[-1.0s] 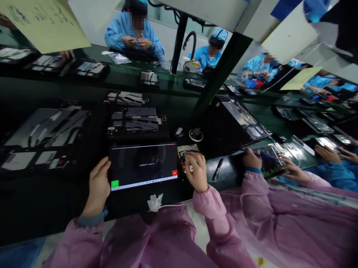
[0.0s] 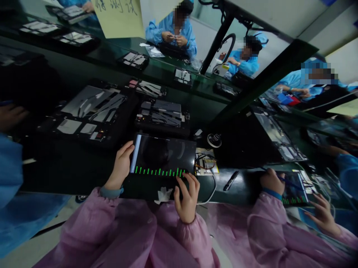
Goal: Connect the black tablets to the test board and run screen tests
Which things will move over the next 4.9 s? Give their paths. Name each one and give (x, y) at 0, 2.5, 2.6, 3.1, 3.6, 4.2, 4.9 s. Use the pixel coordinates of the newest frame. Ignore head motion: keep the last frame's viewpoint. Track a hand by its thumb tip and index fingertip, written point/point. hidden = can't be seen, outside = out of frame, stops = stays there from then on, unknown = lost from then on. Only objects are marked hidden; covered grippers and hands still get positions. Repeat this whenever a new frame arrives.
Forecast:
black tablet with exposed back: (164, 156) (158, 158) (156, 160) (156, 159) (157, 160) (157, 157) (157, 157)
left hand: (134, 145)/(134, 141) (134, 146)/(133, 143) (134, 147)/(132, 144) (133, 147)/(133, 144) (136, 146)/(133, 139) (212, 176)/(212, 174) (209, 167)/(207, 168)
right hand: (179, 188)/(176, 177) (205, 157)/(205, 154) (204, 158)/(205, 155) (204, 158)/(205, 155) (205, 157)/(205, 154) (216, 170)/(215, 163) (209, 168)/(207, 169)

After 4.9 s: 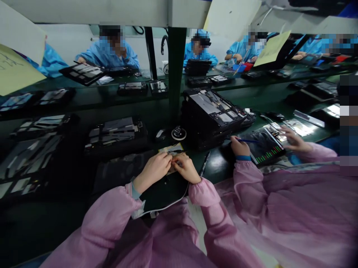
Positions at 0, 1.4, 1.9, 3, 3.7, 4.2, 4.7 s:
black tablet with exposed back: (124, 175) (124, 175) (124, 175) (124, 175) (107, 180) (123, 180) (123, 177)
left hand: (170, 161)/(171, 162) (157, 160)/(160, 160) (157, 160)/(161, 158) (139, 162)/(143, 154) unknown
right hand: (173, 162)/(171, 163) (165, 160)/(167, 158) (166, 159)/(167, 156) (162, 170)/(158, 168) (144, 174)/(147, 155) (152, 167)/(144, 161) (123, 206)/(128, 174)

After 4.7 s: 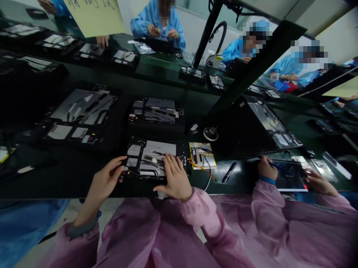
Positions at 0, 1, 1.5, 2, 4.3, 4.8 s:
black tablet with exposed back: (155, 159) (155, 154) (183, 93) (139, 87) stops
right hand: (154, 186)/(164, 158) (180, 161)/(173, 144) (183, 101)/(184, 95) (211, 127)/(209, 121) unknown

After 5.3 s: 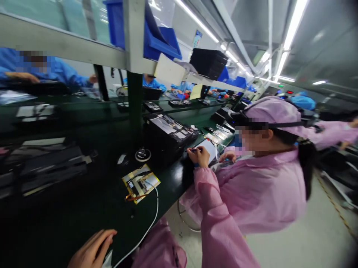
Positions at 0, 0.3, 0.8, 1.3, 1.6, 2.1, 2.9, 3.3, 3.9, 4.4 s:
blue pen: (196, 150) (204, 153) (126, 203) (103, 145) (102, 146) (124, 136) (106, 154) (117, 161) (111, 154) (107, 156)
small stack of black tablets: (48, 170) (48, 170) (48, 170) (48, 170) (48, 170) (48, 170) (48, 170) (48, 170) (37, 155) (36, 159)
right hand: (197, 147)/(197, 149) (205, 156)/(206, 153) (101, 214)/(111, 211) (88, 151)/(93, 156) (87, 153)/(91, 159) (106, 137)/(108, 144) (90, 162)/(95, 166) (106, 161)/(105, 160) (94, 159)/(99, 163) (94, 161)/(98, 165)

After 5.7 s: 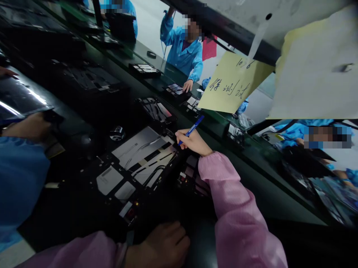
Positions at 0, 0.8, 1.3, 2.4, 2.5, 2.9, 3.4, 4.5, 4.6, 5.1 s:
blue pen: (191, 129) (196, 143) (199, 139) (188, 135) (194, 133) (185, 140) (187, 141) (196, 141) (185, 138) (182, 140)
stack of black tablets with silver panels: (139, 167) (139, 167) (131, 160) (125, 154) (128, 154) (134, 162) (128, 160) (140, 164) stops
left hand: (184, 249)/(183, 248) (138, 252)/(153, 245) (111, 208)/(119, 198) (94, 185)/(91, 170) (95, 188)/(96, 173) (116, 221)/(101, 187) (124, 216)/(77, 188) (129, 213)/(134, 195) (130, 210)/(135, 194) (128, 208)/(135, 193)
right hand: (176, 133)/(179, 144) (185, 137)/(183, 138) (189, 134)/(185, 136) (173, 139)/(178, 144) (178, 134)/(181, 140) (175, 136)/(174, 138) (172, 143)/(176, 146) (180, 147)/(184, 153) (174, 145)/(177, 149) (172, 147)/(174, 151)

